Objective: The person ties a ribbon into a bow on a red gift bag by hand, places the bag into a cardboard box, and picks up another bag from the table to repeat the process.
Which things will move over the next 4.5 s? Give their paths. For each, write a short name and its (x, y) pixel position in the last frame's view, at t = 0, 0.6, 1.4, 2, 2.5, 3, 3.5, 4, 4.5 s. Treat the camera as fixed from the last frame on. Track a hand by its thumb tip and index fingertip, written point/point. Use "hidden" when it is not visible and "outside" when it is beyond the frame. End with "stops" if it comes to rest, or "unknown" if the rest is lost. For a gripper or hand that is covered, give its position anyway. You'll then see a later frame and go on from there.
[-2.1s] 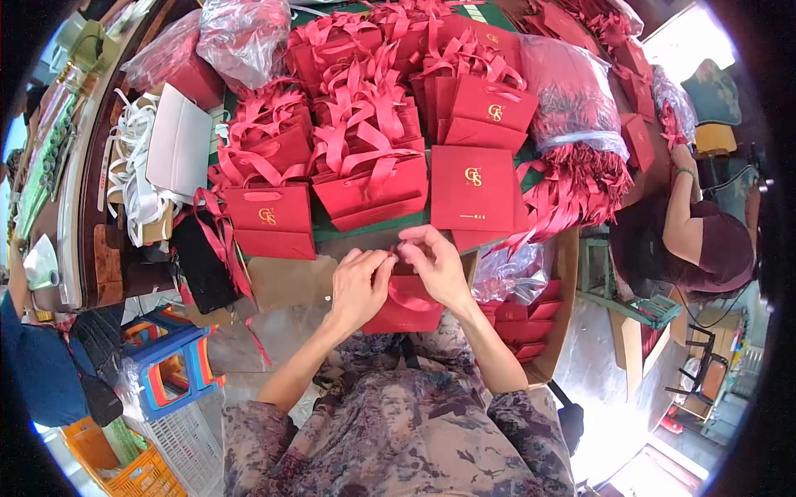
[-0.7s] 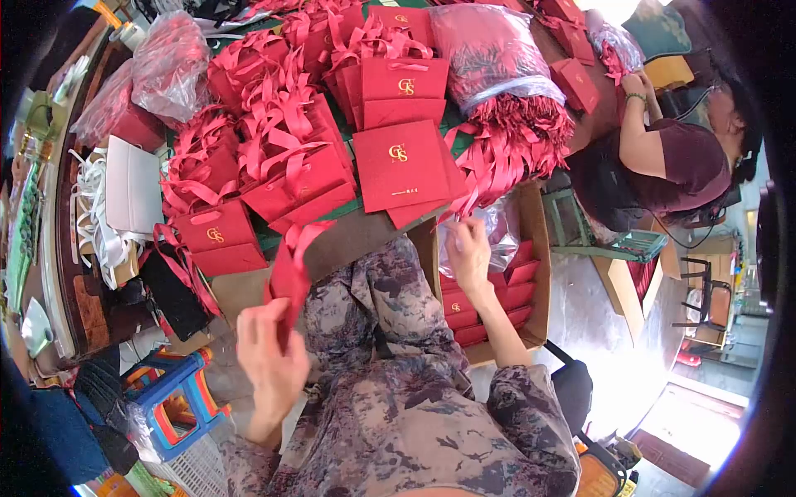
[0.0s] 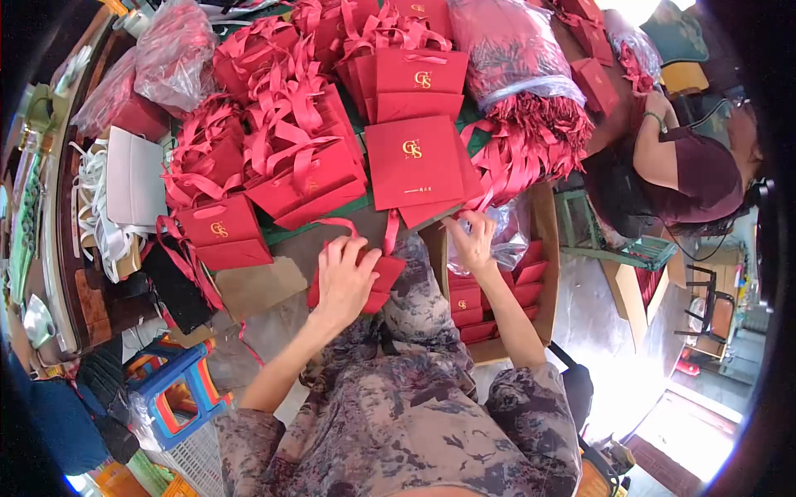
red satin ribbon: (468, 211) (434, 260) (386, 278) (381, 277) (391, 277) (404, 282) (399, 254) (397, 244) (375, 248)
left hand: (373, 276)/(377, 249) (350, 256)/(351, 246) (354, 262)/(361, 250) (357, 265)/(364, 255) (376, 275)/(373, 267) (378, 288)/(379, 284) (361, 258)/(356, 249) (357, 244)/(347, 231) (344, 260)/(335, 250)
right hand: (454, 231)/(442, 218) (390, 279)/(390, 268) (371, 267)/(379, 267) (366, 266)/(374, 262) (386, 253)/(376, 241) (383, 253)/(382, 252) (448, 259)/(445, 250) (440, 293)/(438, 282) (348, 286)/(345, 267)

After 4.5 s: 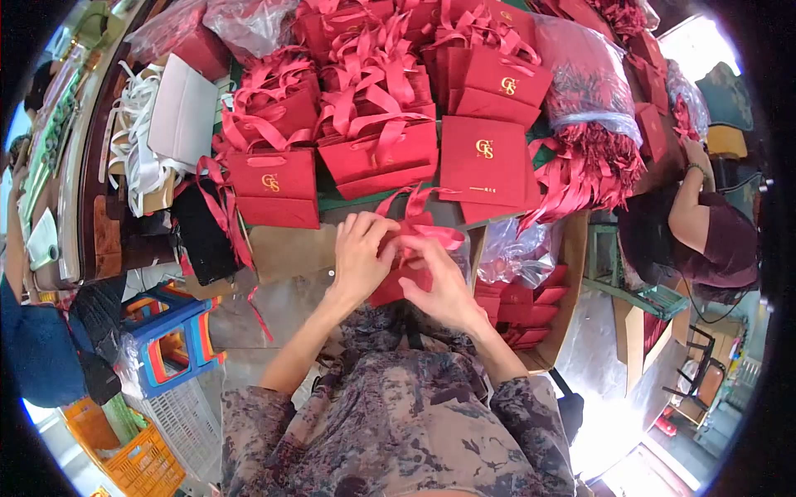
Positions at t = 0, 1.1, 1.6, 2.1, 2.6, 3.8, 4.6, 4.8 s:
red gift bag with ribbon handles: (400, 265) (402, 266) (400, 265) (397, 267) (389, 269) (418, 259) (407, 264) (401, 268)
left hand: (397, 242)/(392, 230) (381, 240)/(384, 236) (385, 243)/(391, 236) (384, 250)/(396, 242) (373, 253)/(383, 237) (379, 243)/(380, 237) (369, 239)/(365, 233) (368, 238)/(364, 232)
right hand: (402, 268)/(404, 249) (402, 266)/(405, 264) (400, 261)/(404, 261) (394, 262)/(396, 267) (387, 255)/(396, 253) (385, 251)/(393, 248) (377, 253)/(389, 247) (417, 222)/(425, 192)

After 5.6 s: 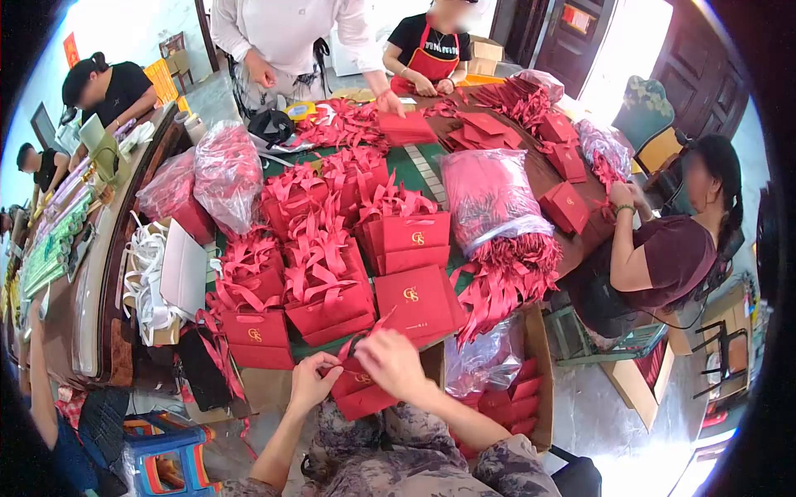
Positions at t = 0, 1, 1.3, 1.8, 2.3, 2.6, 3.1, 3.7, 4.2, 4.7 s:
red satin ribbon: hidden (389, 352) (392, 354) (395, 354) (392, 354) (387, 371) (380, 402) hidden hidden hidden
left hand: (340, 369)/(336, 364) (338, 380)/(334, 366) (338, 380)/(336, 368) (339, 380)/(339, 369) (340, 378)/(341, 370) (345, 385)/(343, 377) (343, 398)/(350, 390) (346, 367)/(343, 359) (358, 361)/(354, 356) (362, 369)/(359, 362)
right hand: (360, 353)/(363, 346) (358, 380)/(360, 377) (354, 380)/(357, 377) (351, 378)/(356, 375) (348, 377)/(353, 371) (355, 365)/(354, 359) (356, 384)/(358, 381) (367, 352)/(369, 349) (381, 352)/(381, 348) (367, 360)/(365, 357)

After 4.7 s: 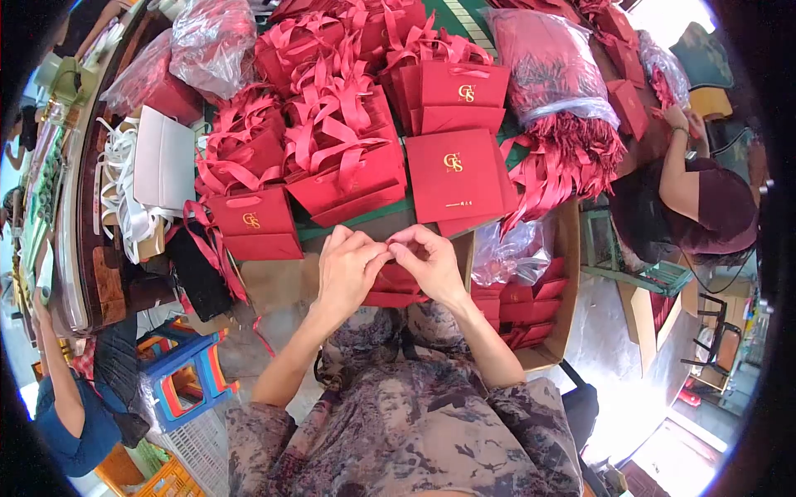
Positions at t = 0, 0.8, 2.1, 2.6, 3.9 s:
red gift bag with ribbon handles: (393, 282) (401, 303) (386, 321) (400, 321) (400, 329)
red satin ribbon: hidden (414, 284) (392, 304) (407, 302) (400, 318)
left hand: (388, 260)/(384, 250) (383, 313)/(376, 279) (374, 333)/(366, 307) (392, 336)/(379, 307) (394, 294)/(385, 281)
right hand: (394, 247)/(392, 243) (446, 191)/(443, 188) (409, 286)/(415, 286) (444, 274)/(447, 275) (415, 310)/(418, 300)

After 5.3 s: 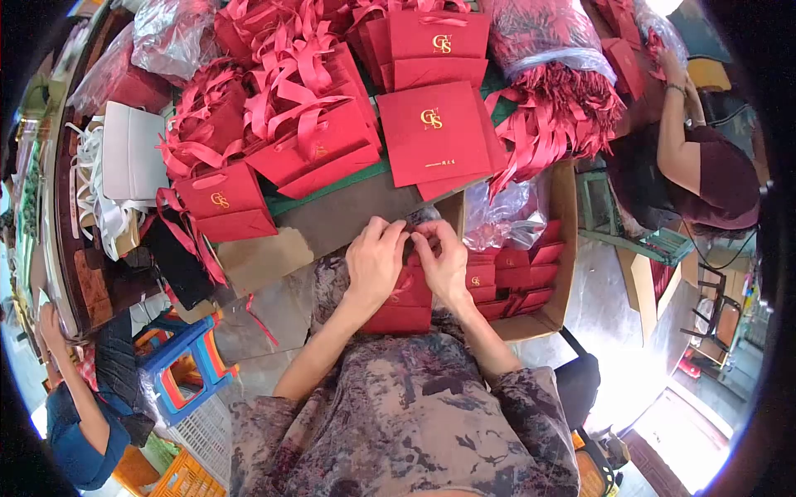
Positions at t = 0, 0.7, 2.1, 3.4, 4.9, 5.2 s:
red gift bag with ribbon handles: (398, 302) (396, 301) (432, 265) (399, 328) (403, 304) (401, 302)
red satin ribbon: hidden hidden (422, 267) (392, 343) (398, 285) (397, 277)
left hand: (403, 236)/(400, 224) (405, 241)/(404, 236) (427, 269)/(417, 253) (377, 313)/(380, 325) (390, 284)/(389, 279) (384, 280)/(381, 278)
right hand: (416, 236)/(421, 232) (416, 244)/(419, 233) (441, 190)/(438, 193) (423, 307)/(411, 320) (409, 247)/(403, 246) (410, 245)/(404, 242)

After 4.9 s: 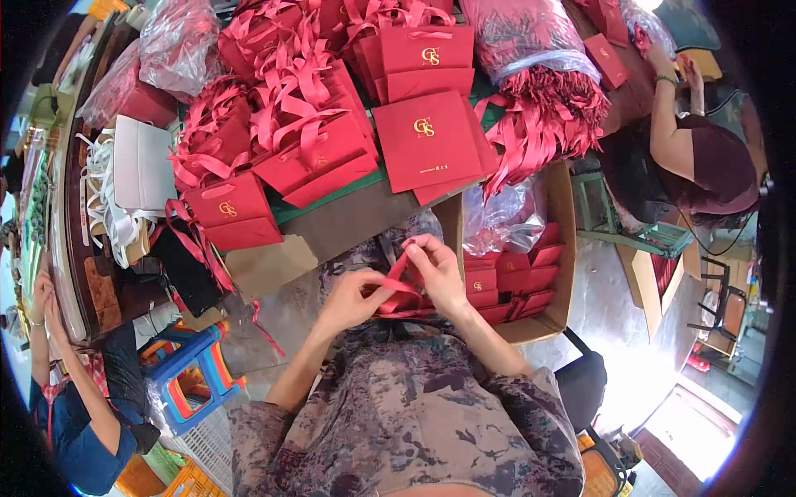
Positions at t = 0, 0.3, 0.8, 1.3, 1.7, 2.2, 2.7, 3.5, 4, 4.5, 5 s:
red gift bag with ribbon handles: (404, 304) (402, 303) (394, 316) (391, 323) (392, 321) (397, 308) (431, 263) (417, 60) (422, 71) stops
red satin ribbon: (398, 286) (397, 278) (398, 307) (395, 310) (399, 302) (394, 289) (414, 216) (409, 40) (414, 45) stops
flat red bag with gold logo: (427, 140) (427, 140) (427, 140) (427, 140) (427, 140) (427, 140) (427, 140) (427, 140) (431, 153) (423, 155) (426, 160)
left hand: (391, 285)/(390, 281) (385, 281)/(382, 280) (382, 303)/(386, 299) (389, 304)/(392, 297) (386, 306)/(387, 300) (377, 303)/(377, 284) (399, 239)/(408, 221) (433, 129)/(425, 88) (450, 183)/(439, 131) (441, 194)/(448, 180) (460, 190)/(442, 123)
right hand: (408, 249)/(402, 249) (408, 247)/(403, 246) (403, 276)/(400, 276) (401, 284)/(396, 286) (406, 274)/(402, 276) (421, 234)/(417, 236) (483, 186)/(482, 168) (453, 62)/(454, 53) (511, 165)/(510, 152) (486, 205)/(489, 194) (473, 157)/(478, 144)

